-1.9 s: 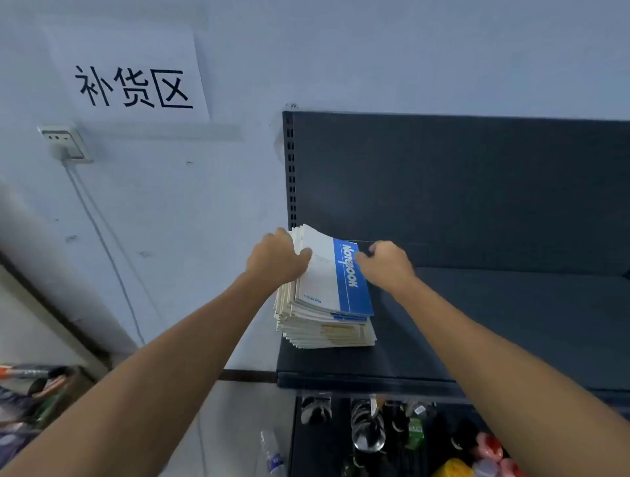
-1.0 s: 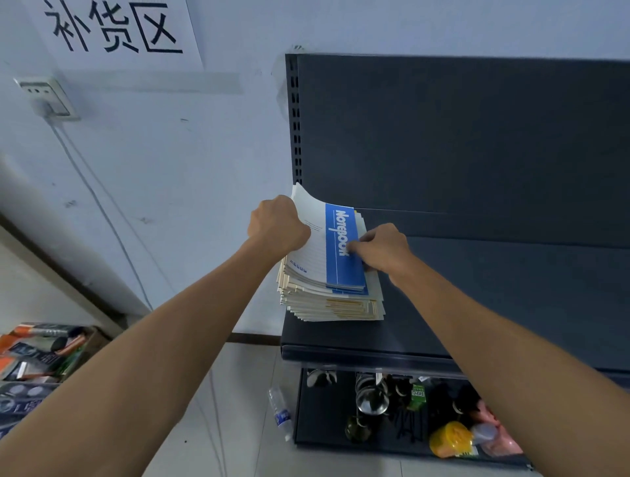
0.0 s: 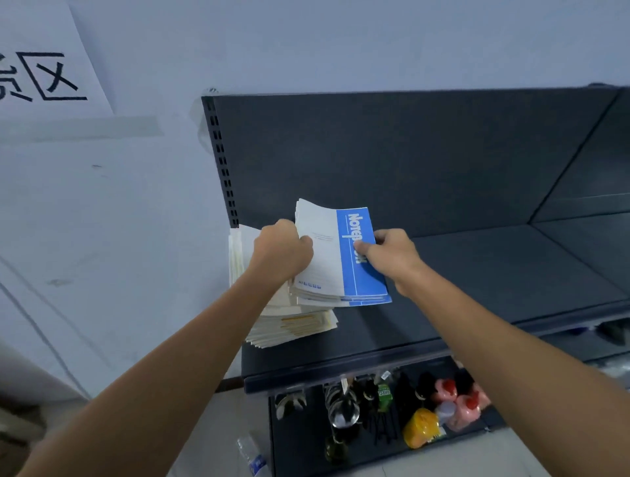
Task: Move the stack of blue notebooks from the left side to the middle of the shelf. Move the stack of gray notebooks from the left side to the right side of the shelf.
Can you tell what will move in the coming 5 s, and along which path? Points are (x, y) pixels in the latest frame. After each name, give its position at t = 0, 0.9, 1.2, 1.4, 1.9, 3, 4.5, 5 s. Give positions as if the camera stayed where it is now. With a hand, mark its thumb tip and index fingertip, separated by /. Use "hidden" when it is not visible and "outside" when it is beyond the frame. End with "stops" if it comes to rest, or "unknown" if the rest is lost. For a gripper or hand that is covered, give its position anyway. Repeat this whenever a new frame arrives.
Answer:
stack of blue notebooks: (340, 256) (626, 270) outside outside outside (622, 248) (611, 242) (611, 242)
left hand: (299, 235)/(293, 248) (575, 247)/(572, 248) (615, 240)/(609, 239) outside/(629, 233) outside (596, 245)/(595, 246) (531, 293)/(523, 291) (419, 383)/(403, 377)
right hand: (358, 242)/(358, 245) outside outside outside outside (621, 241)/outside (537, 260)/(526, 259) (439, 308)/(429, 307)

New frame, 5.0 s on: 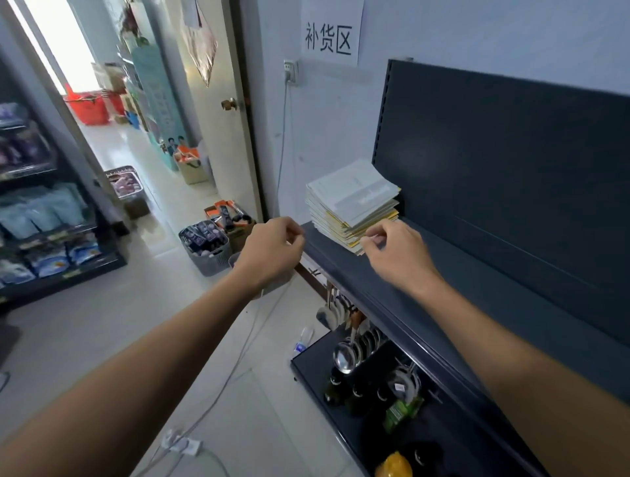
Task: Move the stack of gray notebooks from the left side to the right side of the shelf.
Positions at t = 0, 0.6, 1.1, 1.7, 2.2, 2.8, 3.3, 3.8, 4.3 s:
stack of gray notebooks: (353, 191) (353, 191) (353, 191) (353, 190) (345, 187) (341, 183) (361, 187) (423, 245) (600, 424)
left hand: (301, 234)/(304, 234) (303, 172)/(307, 173) (324, 161)/(327, 163) (352, 168)/(342, 169) (339, 173)/(331, 171) (340, 165)/(334, 169) (356, 169)/(358, 169) (423, 218)/(423, 207) (598, 366)/(588, 341)
right hand: (366, 237)/(368, 238) (355, 179)/(357, 180) (372, 186)/(374, 187) (375, 199)/(375, 212) (359, 191)/(363, 205) (358, 193)/(353, 200) (377, 188)/(379, 190) (449, 257)/(453, 266) outside

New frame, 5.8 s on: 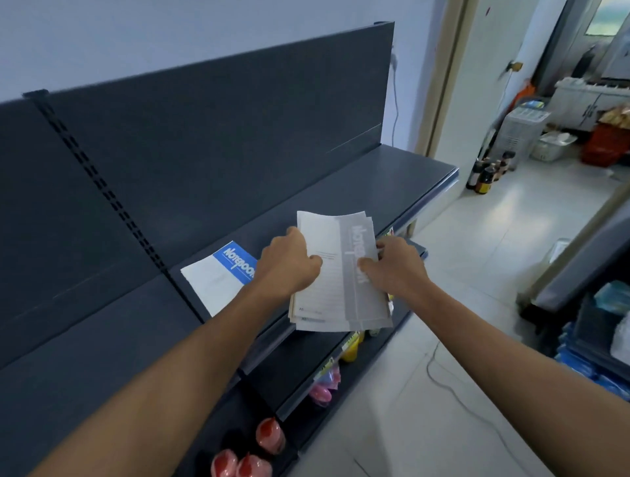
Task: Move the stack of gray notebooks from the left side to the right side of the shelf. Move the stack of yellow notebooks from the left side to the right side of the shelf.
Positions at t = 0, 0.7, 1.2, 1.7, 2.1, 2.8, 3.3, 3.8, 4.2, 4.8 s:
stack of gray notebooks: (340, 272) (311, 239) (297, 242) (298, 243) (289, 239) stops
left hand: (315, 255)/(300, 245) (288, 232)/(275, 228) (274, 242)/(260, 241) (276, 243)/(261, 241) (254, 234)/(248, 235) (30, 402)/(16, 401) outside unknown
right hand: (364, 259)/(368, 255) (326, 219)/(328, 217) (311, 223)/(314, 221) (311, 223)/(314, 218) (289, 215)/(283, 208) (98, 335)/(84, 335) outside unknown

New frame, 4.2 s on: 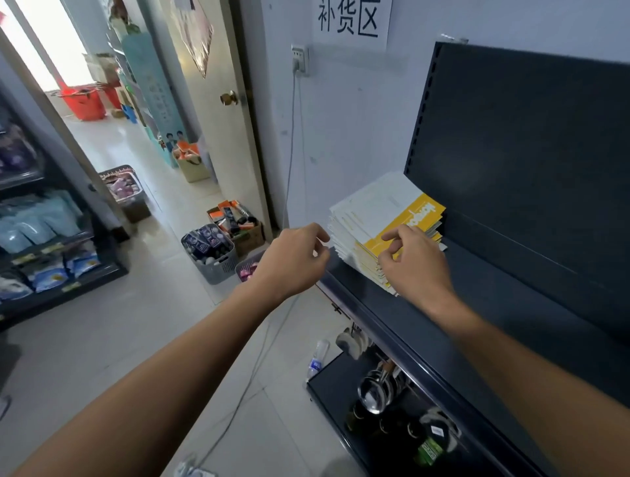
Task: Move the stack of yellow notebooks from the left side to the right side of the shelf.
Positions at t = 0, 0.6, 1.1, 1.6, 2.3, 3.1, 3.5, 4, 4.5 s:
stack of yellow notebooks: (387, 212) (387, 212) (388, 217) (378, 212) (361, 198) (446, 265) (593, 405) outside hidden
left hand: (326, 244)/(327, 235) (334, 179)/(334, 188) (377, 187)/(368, 184) (371, 191)/(359, 191) (352, 175)/(349, 177) (443, 234)/(428, 229) (586, 341)/(555, 329) outside unknown
right hand: (386, 249)/(383, 240) (405, 219)/(404, 213) (416, 230)/(431, 230) (393, 219)/(397, 237) (390, 219)/(388, 229) (477, 271)/(491, 280) outside outside unknown

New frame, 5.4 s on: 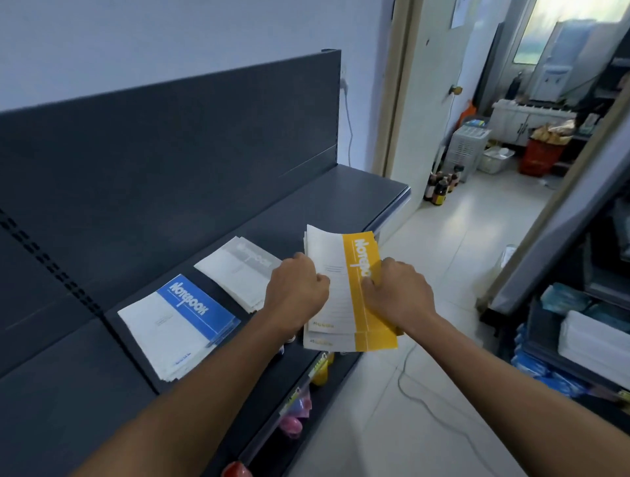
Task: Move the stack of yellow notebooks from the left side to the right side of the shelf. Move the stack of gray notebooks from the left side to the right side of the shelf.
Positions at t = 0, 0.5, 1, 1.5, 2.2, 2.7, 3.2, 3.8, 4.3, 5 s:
stack of yellow notebooks: (345, 290) (360, 239) (327, 213) (307, 220) (299, 232) (293, 229) stops
left hand: (319, 270)/(306, 270) (332, 226)/(322, 232) (299, 208)/(296, 213) (280, 222)/(283, 226) (276, 233)/(273, 234) (257, 219)/(247, 222) (157, 311)/(149, 308) outside unknown
right hand: (369, 271)/(379, 276) (375, 221)/(385, 222) (336, 197)/(345, 194) (310, 202)/(317, 199) (299, 219)/(307, 214) (281, 205)/(277, 201) (188, 269)/(182, 268) outside unknown

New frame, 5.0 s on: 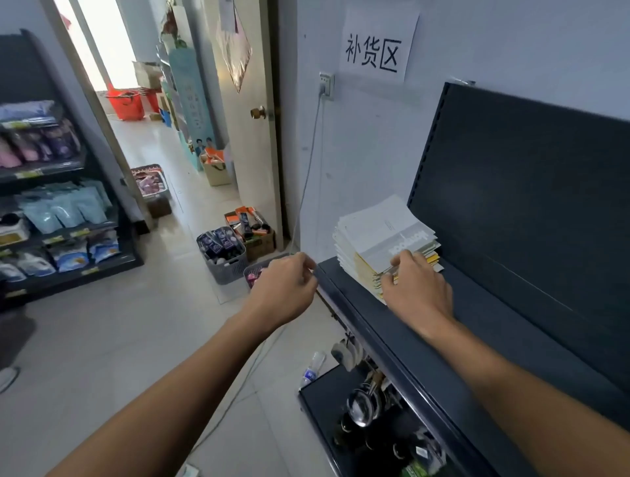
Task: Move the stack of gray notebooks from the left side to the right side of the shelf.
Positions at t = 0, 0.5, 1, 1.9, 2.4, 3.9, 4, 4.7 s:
stack of gray notebooks: (386, 233) (386, 233) (385, 235) (376, 237) (369, 231) outside outside hidden
left hand: (313, 272)/(314, 265) (341, 225)/(346, 223) (385, 198)/(385, 195) (375, 209)/(364, 206) (368, 199)/(360, 206) outside outside unknown
right hand: (390, 270)/(395, 265) (391, 256)/(398, 255) (411, 247)/(424, 246) (387, 233)/(413, 245) (393, 240)/(402, 247) outside outside unknown

